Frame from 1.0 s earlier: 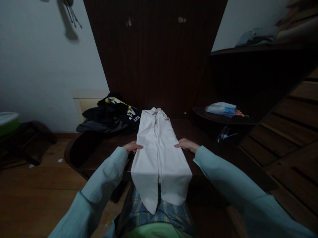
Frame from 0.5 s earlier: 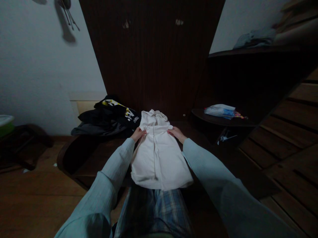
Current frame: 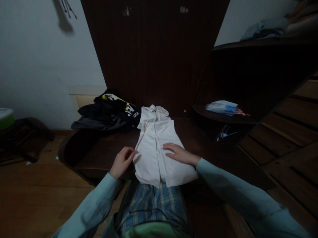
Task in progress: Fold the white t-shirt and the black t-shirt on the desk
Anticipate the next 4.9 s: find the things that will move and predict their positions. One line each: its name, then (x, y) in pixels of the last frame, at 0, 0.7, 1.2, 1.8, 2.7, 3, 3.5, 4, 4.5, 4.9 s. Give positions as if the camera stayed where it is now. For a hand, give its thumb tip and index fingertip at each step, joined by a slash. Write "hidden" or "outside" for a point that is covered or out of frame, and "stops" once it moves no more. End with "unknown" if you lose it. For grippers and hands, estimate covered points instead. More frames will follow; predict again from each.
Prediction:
left hand: (135, 153)/(135, 153) (136, 176)/(136, 176) (132, 187)/(131, 189) (146, 185)/(150, 182) (157, 185)/(162, 178) (156, 182)/(161, 174) (162, 186)/(166, 180) (162, 191)/(163, 189) (144, 153)/(143, 153) (144, 139)/(139, 136)
right hand: (166, 155)/(162, 151) (155, 148)/(158, 148) (154, 146)/(156, 146) (154, 153)/(157, 152) (155, 142)/(158, 145) (155, 141)/(157, 143) (156, 141)/(157, 142) (156, 141)/(157, 142) (158, 143)/(158, 141) (160, 147)/(157, 140)

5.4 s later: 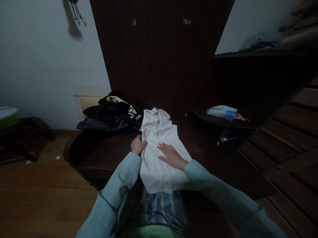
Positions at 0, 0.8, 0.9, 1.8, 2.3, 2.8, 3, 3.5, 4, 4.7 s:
left hand: (145, 141)/(142, 138) (145, 139)/(144, 139) (142, 137)/(142, 138) (141, 141)/(140, 139) (146, 155)/(143, 144) (141, 152)/(138, 153) (140, 150)/(137, 153) (140, 149)/(138, 148) (140, 148)/(139, 144) (138, 149)/(140, 148)

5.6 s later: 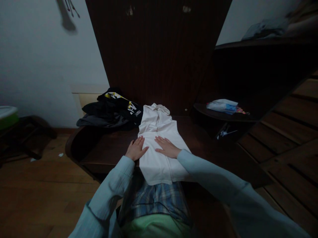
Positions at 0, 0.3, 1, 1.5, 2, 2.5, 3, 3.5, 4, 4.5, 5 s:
left hand: (147, 147)/(145, 139) (142, 142)/(142, 135) (160, 151)/(159, 141) (159, 143)/(158, 135) unknown
right hand: (155, 150)/(154, 140) (162, 156)/(159, 144) unknown

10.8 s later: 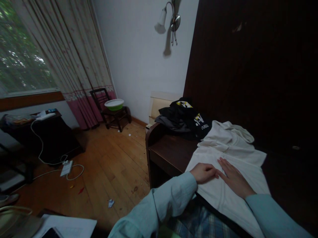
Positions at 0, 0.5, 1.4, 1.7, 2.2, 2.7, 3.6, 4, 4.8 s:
left hand: (216, 171)/(219, 177) (216, 172)/(218, 178) (216, 174)/(218, 179) (216, 177)/(218, 179) (216, 178)/(217, 180) (216, 178)/(218, 179) (216, 173)/(215, 178) stops

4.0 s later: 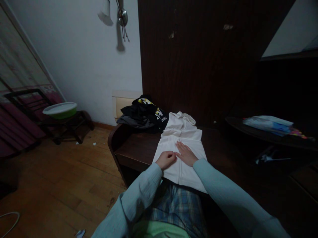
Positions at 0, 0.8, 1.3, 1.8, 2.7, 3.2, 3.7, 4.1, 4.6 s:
white t-shirt: (181, 146) (181, 146) (181, 146) (181, 146) (181, 146) (181, 146) (184, 153) (186, 166) (189, 170)
left hand: (175, 156)/(175, 161) (175, 157)/(174, 161) (176, 158)/(175, 159) (175, 157)/(173, 159) (157, 162)/(157, 165) (154, 175)/(154, 173) (162, 177)/(162, 177) (160, 201)/(159, 206) (158, 190)/(160, 192)
right hand: (174, 152)/(175, 145) (174, 153)/(175, 145) (174, 153)/(175, 145) (174, 152)/(175, 145) (183, 166)/(181, 154) (223, 205)/(217, 200) (213, 193)/(208, 192) (225, 223)/(216, 219) (243, 223)/(230, 207)

